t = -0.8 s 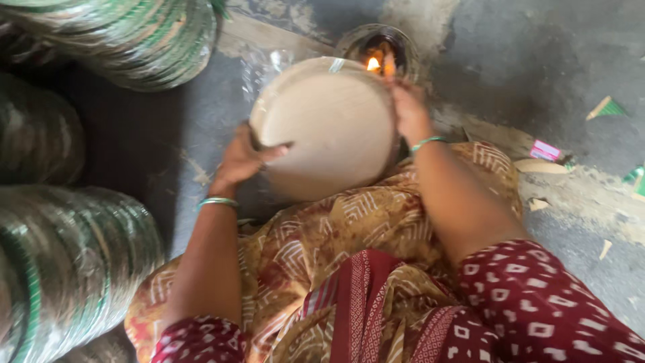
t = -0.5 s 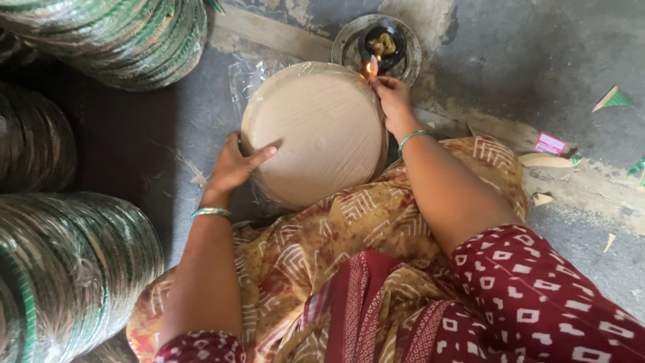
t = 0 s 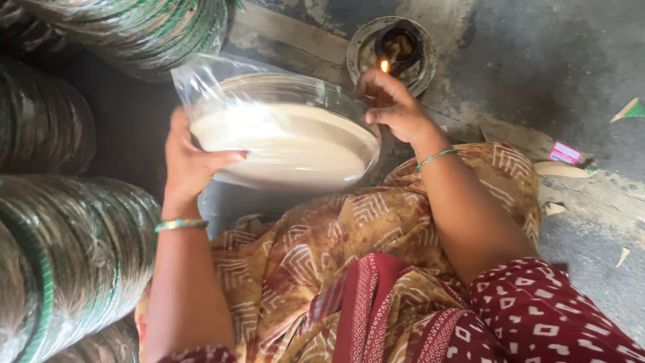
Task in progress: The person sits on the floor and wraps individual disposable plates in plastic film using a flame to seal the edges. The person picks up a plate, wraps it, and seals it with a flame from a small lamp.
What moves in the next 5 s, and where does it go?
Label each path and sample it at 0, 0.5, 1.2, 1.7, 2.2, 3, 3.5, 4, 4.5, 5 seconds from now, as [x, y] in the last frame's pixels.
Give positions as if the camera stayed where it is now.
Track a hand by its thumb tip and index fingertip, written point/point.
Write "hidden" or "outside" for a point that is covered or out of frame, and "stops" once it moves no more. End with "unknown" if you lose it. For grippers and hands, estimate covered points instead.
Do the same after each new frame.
plastic-wrapped bundle of green paper plates: [283, 131] [268, 113] [291, 151] [272, 102] [323, 128] [306, 152] [330, 131] [312, 118] [223, 143] outside
left hand: [246, 152]/[213, 108] [234, 173]/[197, 140] [135, 189]/[125, 197] [162, 93]/[158, 74] [256, 81]/[255, 84] [280, 97]/[283, 88] [259, 109]/[255, 119] [267, 103]/[245, 105] [126, 204]/outside [130, 284]/[98, 284]
right hand: [367, 118]/[366, 96] [338, 143]/[339, 123] [424, 92]/[419, 100] [359, 71]/[352, 78] [386, 77]/[389, 70] [329, 112]/[321, 95] [378, 65]/[376, 67] [388, 75]/[383, 71] [288, 157]/[280, 84] outside

